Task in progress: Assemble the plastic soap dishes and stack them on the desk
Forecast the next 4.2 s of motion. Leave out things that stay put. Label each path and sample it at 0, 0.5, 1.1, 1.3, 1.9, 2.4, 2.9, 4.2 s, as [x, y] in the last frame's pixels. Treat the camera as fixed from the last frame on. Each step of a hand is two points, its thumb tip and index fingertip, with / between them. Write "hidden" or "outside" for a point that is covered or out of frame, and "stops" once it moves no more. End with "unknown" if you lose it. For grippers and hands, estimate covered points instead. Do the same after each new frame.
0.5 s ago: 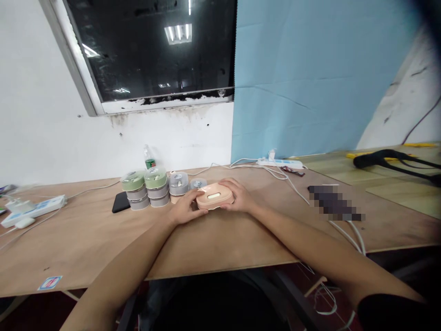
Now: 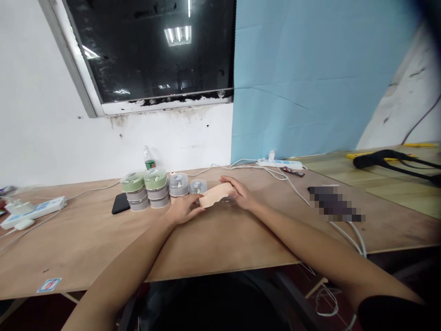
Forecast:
peach plastic soap dish base: [216, 195] [218, 204] [219, 210] [218, 209] [218, 207] [216, 209] [214, 209] [214, 178]
clear plastic lid with sticker: [225, 190] [225, 190] [231, 190] [232, 191] [232, 182] [216, 202] [214, 202] [216, 173]
left hand: [204, 209]/[204, 197] [204, 211]/[203, 201] [207, 223]/[207, 207] [206, 216]/[206, 202] [205, 215]/[204, 194] [205, 215]/[203, 192] [205, 215]/[205, 196] [204, 215]/[204, 202]
right hand: [229, 191]/[222, 178] [229, 190]/[226, 187] [229, 193]/[231, 185] [230, 198]/[228, 186] [228, 191]/[232, 177] [215, 215]/[209, 194] [220, 218]/[210, 193] [215, 186]/[222, 171]

